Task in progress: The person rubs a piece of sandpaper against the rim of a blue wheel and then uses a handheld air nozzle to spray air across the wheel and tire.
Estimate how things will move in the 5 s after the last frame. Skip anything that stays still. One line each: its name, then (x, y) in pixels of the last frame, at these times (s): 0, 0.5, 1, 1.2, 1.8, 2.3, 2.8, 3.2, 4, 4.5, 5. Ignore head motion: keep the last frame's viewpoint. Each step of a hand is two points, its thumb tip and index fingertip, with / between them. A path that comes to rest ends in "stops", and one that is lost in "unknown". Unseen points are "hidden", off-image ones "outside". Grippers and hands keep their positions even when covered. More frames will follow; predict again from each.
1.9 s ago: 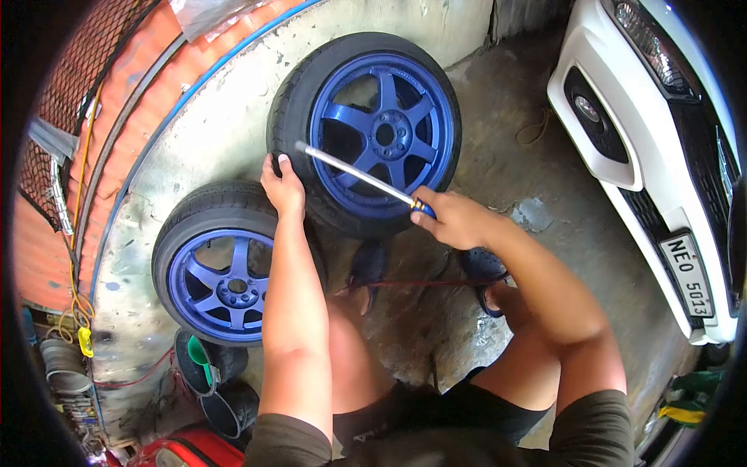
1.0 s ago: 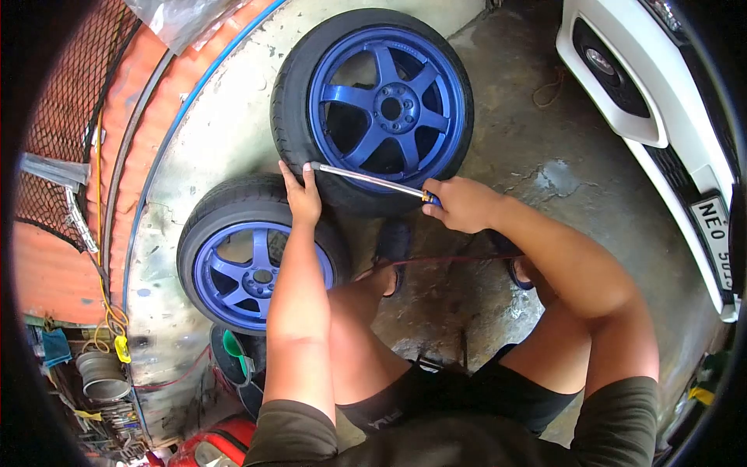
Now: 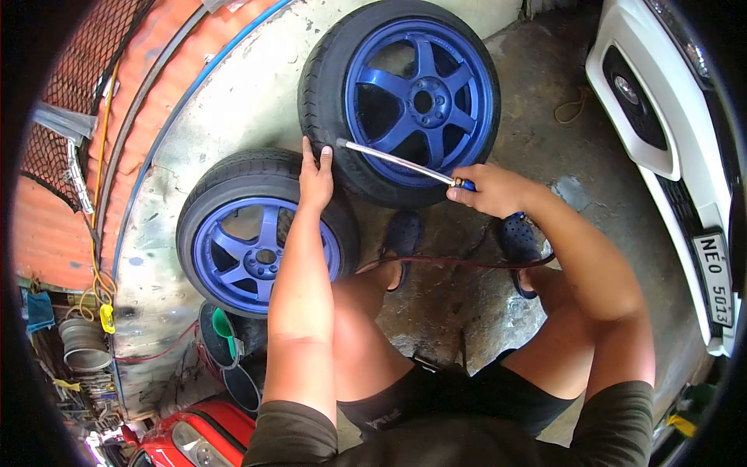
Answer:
air blow gun with blue handle, long metal nozzle and hose: (437, 175) (444, 184) (476, 214) (469, 198) (451, 177) (446, 180) (450, 173) (461, 192) (499, 207) (532, 181) (525, 197)
left hand: (327, 147)/(305, 139) (326, 147)/(304, 139) (326, 147)/(304, 140) (326, 147)/(304, 139) (325, 147)/(304, 137) (325, 147)/(305, 139) (338, 151)/(303, 139) (363, 163)/(300, 140) (363, 174)/(300, 139) stops
right hand: (449, 194)/(460, 192) (457, 203)/(468, 200) (490, 228)/(498, 220) (484, 218)/(491, 211) (467, 196)/(477, 190) (461, 200)/(471, 193) (464, 193)/(472, 185) (474, 211)/(484, 206) (513, 225)/(516, 219) (539, 198)/(542, 195) (536, 212)/(538, 215)

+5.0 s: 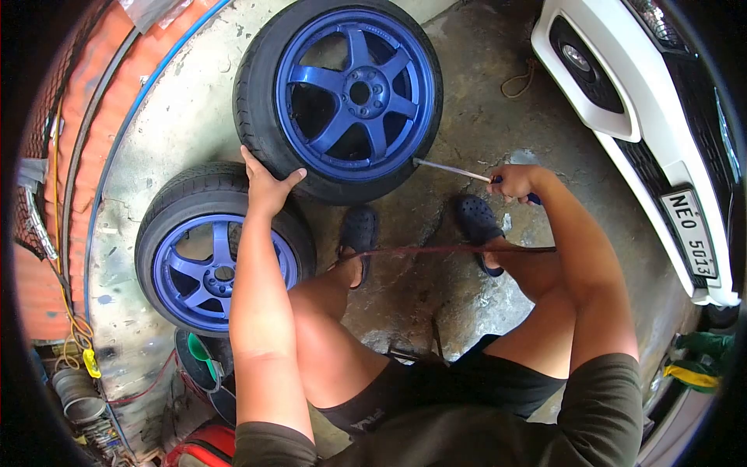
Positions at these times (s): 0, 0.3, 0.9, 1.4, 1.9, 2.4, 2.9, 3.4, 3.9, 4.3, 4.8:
air blow gun with blue handle, long metal nozzle and hose: (476, 176) (480, 169) (477, 163) (476, 162) (476, 153) (451, 199) (420, 233) (368, 257) (358, 239) (432, 227) (451, 161)
left hand: (303, 172)/(238, 150) (303, 172)/(238, 150) (303, 172)/(238, 149) (302, 172)/(238, 149) (303, 172)/(239, 149) (302, 170)/(238, 150) (297, 165)/(239, 150) (286, 156)/(240, 148) (284, 162)/(242, 149) unknown
right hand: (489, 190)/(492, 192) (492, 184)/(495, 185) (486, 179)/(490, 179) (486, 179)/(492, 183) (469, 158)/(472, 168) (449, 204)/(444, 217) (418, 243)/(413, 258) (366, 278)/(370, 287) (362, 271)/(374, 251) (426, 245)/(432, 246) (445, 171)/(450, 188)

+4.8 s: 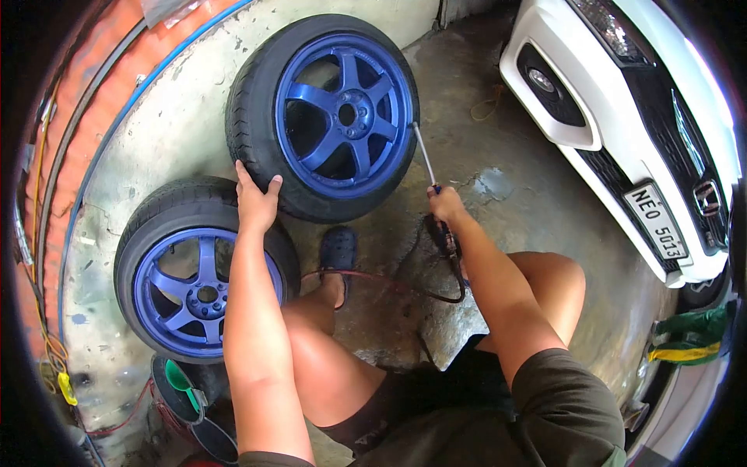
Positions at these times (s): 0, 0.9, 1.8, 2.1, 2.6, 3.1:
air blow gun with blue handle, long metal nozzle and hose: (432, 179) (423, 187) (434, 171) (438, 176) (415, 94) (352, 148)
left hand: (278, 178)/(235, 161) (278, 177)/(235, 163) (277, 177)/(234, 162) (277, 176)/(233, 161) (278, 169)/(233, 163) (274, 163)/(230, 152)
right hand: (426, 188)/(431, 203) (418, 203)/(429, 204) (429, 182)/(437, 191) (434, 186)/(440, 200) (409, 103)/(414, 116) (365, 175)/(376, 168)

